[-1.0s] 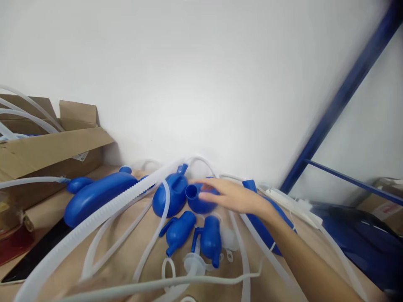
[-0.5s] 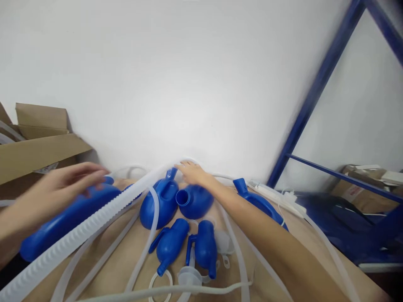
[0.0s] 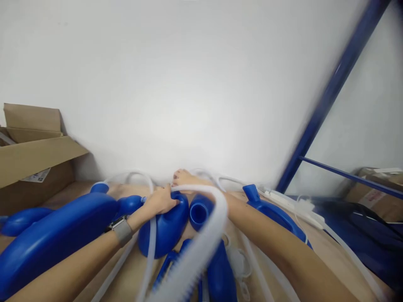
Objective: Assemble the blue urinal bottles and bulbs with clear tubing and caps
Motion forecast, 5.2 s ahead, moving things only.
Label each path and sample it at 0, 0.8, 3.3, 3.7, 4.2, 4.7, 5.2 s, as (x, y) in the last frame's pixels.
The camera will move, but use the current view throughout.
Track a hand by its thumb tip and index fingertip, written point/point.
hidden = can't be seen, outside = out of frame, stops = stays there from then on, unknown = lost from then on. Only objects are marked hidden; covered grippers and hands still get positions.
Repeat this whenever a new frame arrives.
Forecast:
large blue urinal bottle: (57, 237) (57, 237) (75, 229) (110, 187) (131, 192) (122, 187) (107, 184)
small blue bulb funnel: (25, 221) (25, 221) (25, 221) (102, 148) (129, 152) (123, 146) hidden
long clear corrugated tube: (211, 231) (220, 226) (217, 237) stops
clear corrugated tube: outside outside outside outside (13, 154) (18, 190) (15, 158)
left hand: (177, 194)/(172, 189) (179, 203)/(176, 195) (82, 219)/(89, 193) (114, 198)/(139, 185) (135, 206)/(156, 199) (128, 205)/(151, 200) (103, 197)/(134, 188)
right hand: (173, 187)/(176, 187) (181, 178)/(187, 177) (150, 217)/(145, 201) (156, 163)/(167, 148) (161, 166)/(165, 168) (172, 122)/(176, 141) (173, 160)/(178, 154)

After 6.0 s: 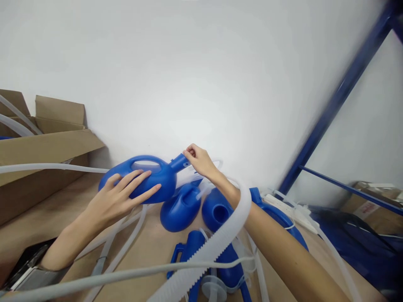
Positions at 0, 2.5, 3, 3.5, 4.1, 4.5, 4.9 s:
large blue urinal bottle: (140, 181) (83, 204) stops
blue bulb cup with handle: (139, 189) (139, 189) (138, 188) (194, 173) (204, 172) (220, 172) (218, 176)
clear cap with strap: hidden hidden hidden (187, 151) (187, 144) (197, 146) (210, 154)
clear corrugated tube: hidden (120, 250) (127, 239) (149, 228) hidden hidden hidden
left hand: (133, 189)/(159, 186) (148, 196)/(131, 196) (154, 196)/(148, 197) (181, 215)/(178, 222) (183, 194)/(176, 206) (182, 193)/(177, 208) (182, 198)/(176, 200)
right hand: (183, 151)/(186, 155) (186, 209)/(179, 194) (176, 207)/(173, 186) (191, 160)/(179, 171) (179, 191)/(181, 196) (183, 197)/(182, 201) (176, 212)/(179, 206)

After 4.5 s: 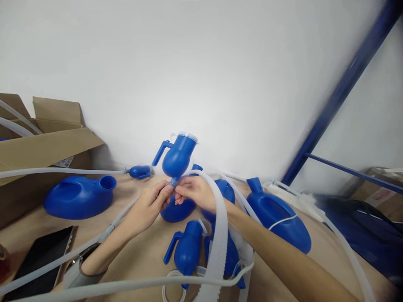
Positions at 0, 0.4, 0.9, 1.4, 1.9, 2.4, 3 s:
blue bulb cup with handle: (178, 157) (187, 163) (182, 178) (181, 181) (186, 177) (186, 191) (189, 201)
clear cap with strap: (188, 137) (203, 144) (201, 159) (195, 156) (204, 154) (185, 185) (186, 195)
clear corrugated tube: hidden hidden hidden (122, 235) (143, 241) (147, 225) (147, 225)
left hand: (174, 184)/(171, 200) (175, 189)/(170, 192) (179, 195)/(177, 199) (185, 198)/(181, 202) (182, 193)/(171, 211) (169, 182)/(175, 188) (184, 210)/(172, 225)
right hand: (172, 189)/(175, 192) (167, 203)/(173, 198) (180, 165)/(183, 161) (177, 173)/(180, 162) (190, 154)/(190, 154) (175, 204)/(182, 183) (182, 220)/(180, 197)

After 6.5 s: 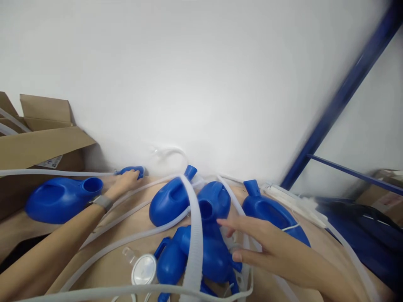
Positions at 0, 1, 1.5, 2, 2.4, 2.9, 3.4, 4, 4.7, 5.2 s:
small blue bulb funnel: (133, 172) (158, 175) (162, 179) (166, 180) (167, 181) (161, 184) (155, 189) (167, 189) (140, 153) (141, 167)
clear cap with strap: (145, 172) (164, 176) (179, 180) (186, 188) (203, 163) (146, 244) stops
white plastic ring: hidden hidden hidden hidden (183, 178) (177, 180) (173, 186) (188, 180) hidden hidden
clear corrugated tube: (57, 173) (47, 172) (50, 180) (52, 179) (52, 176) (54, 176) (46, 176) (44, 178) (59, 178) (27, 187)
left hand: (148, 177)/(145, 175) (161, 181)/(161, 188) (154, 173)/(145, 186) (163, 175)/(154, 192) (159, 179)/(144, 194) (156, 181)/(138, 195) (155, 176)/(133, 189) (171, 178)/(151, 195) (130, 142)/(130, 154) unknown
right hand: (230, 252)/(215, 222) (160, 182)/(158, 178) (214, 133)/(211, 161) (171, 177)/(165, 169) (186, 161)/(187, 166) (166, 193)/(182, 200) (166, 197)/(176, 208) (186, 173)/(183, 164) (258, 266)/(236, 241) unknown

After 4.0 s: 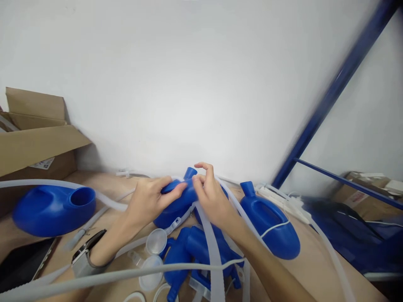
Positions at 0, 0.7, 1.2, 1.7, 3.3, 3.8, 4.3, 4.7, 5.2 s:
small blue bulb funnel: (179, 191) (146, 156) (145, 170) (144, 181) stops
blue bulb cup with handle: (177, 261) (177, 261) (177, 261) (177, 261) (177, 261) (177, 261) (176, 254) (169, 257) (161, 271)
white plastic ring: (197, 183) hidden hidden outside hidden hidden hidden hidden hidden
white plastic ring: (165, 294) (165, 294) (165, 294) (165, 294) hidden hidden (141, 260) (137, 240) (137, 242)
clear corrugated tube: (63, 183) (62, 182) (31, 194) outside stops
left hand: (182, 181)/(163, 197) (137, 144)/(135, 156) unknown
right hand: (196, 176)/(192, 167) (266, 257)/(248, 236) unknown

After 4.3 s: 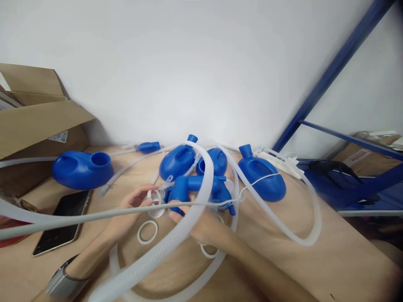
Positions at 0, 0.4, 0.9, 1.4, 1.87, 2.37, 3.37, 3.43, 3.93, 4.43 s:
blue bulb cup with handle: (179, 194) (174, 194) (168, 200) (189, 181) (199, 178) (203, 181) (200, 178) (201, 178) (213, 168) (210, 174)
white plastic ring: (154, 198) (149, 186) (149, 186) (171, 174) (183, 175) (187, 178) (219, 174) (219, 174) (231, 167) (224, 175)
long clear corrugated tube: (179, 233) (179, 233) (179, 233) (179, 233) (179, 233) (179, 233) (179, 233) (182, 241) (120, 185) (92, 161)
left hand: (154, 196)/(155, 190) (143, 186)/(137, 195) (148, 189)/(151, 178) (180, 177)/(177, 162) (189, 182)/(185, 165) (190, 187)/(189, 165) (164, 230)/(186, 204) outside/(177, 209) unknown
right hand: (174, 214)/(169, 206) (177, 216)/(167, 210) (182, 215)/(173, 191) (202, 174)/(216, 160) (211, 168)/(219, 159) (211, 170)/(229, 158) (217, 165)/(207, 169) (218, 165)/(209, 167) (238, 159)/(225, 157) (232, 166)/(219, 164)

